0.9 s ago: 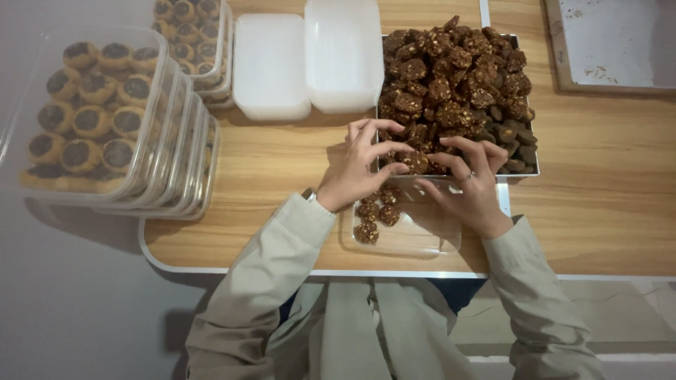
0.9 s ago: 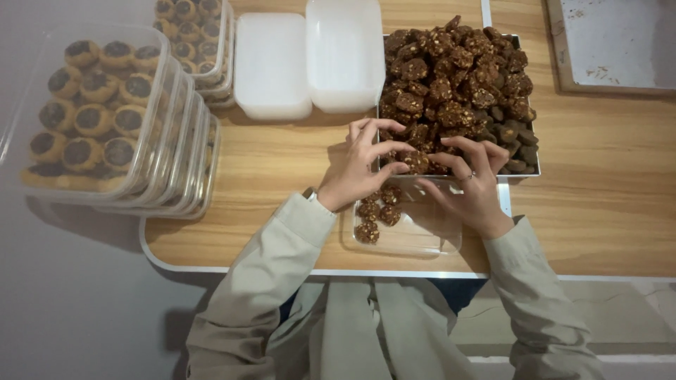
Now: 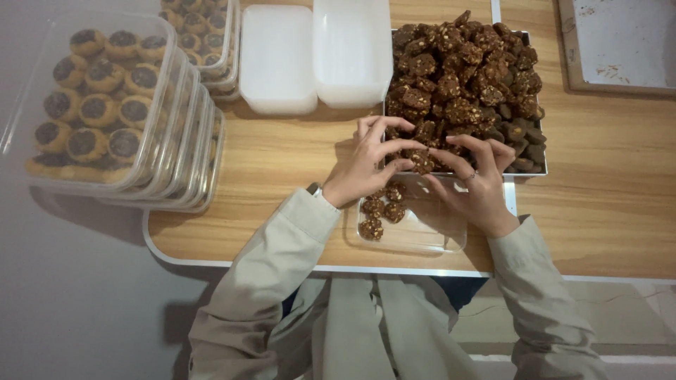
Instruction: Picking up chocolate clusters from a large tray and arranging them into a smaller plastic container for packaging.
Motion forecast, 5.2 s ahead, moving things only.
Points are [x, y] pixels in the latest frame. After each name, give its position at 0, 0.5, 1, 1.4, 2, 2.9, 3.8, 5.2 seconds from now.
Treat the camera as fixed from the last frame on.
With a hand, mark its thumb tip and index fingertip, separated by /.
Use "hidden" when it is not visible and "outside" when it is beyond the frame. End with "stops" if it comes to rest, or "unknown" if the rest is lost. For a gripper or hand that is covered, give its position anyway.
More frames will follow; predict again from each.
left hand: [415, 165]/[421, 149] [419, 167]/[419, 144] [420, 171]/[420, 146] [416, 171]/[418, 147] [413, 179]/[423, 162] [426, 185]/[422, 161] [422, 181]/[425, 157] [408, 148]/[403, 151]
right hand: [429, 172]/[433, 152] [432, 167]/[440, 150] [430, 168]/[439, 150] [431, 172]/[436, 152] [429, 180]/[431, 163] [433, 172]/[441, 176] [427, 176]/[435, 156] [424, 178]/[434, 157]

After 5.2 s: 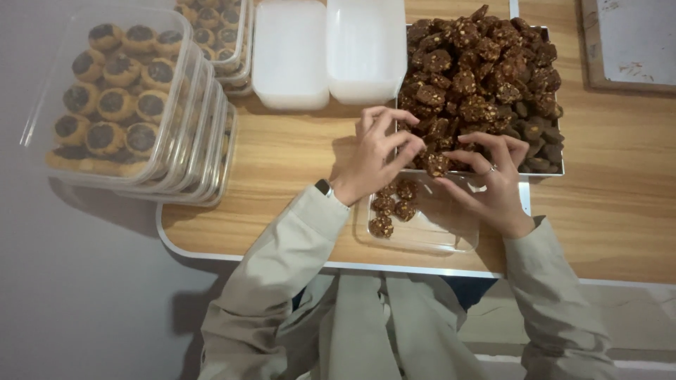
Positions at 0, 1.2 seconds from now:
nutty chocolate cluster: [436, 164] [457, 148]
left hand: [420, 146]/[415, 148] [420, 145]/[396, 154]
right hand: [436, 176]/[447, 155] [455, 157]/[470, 133]

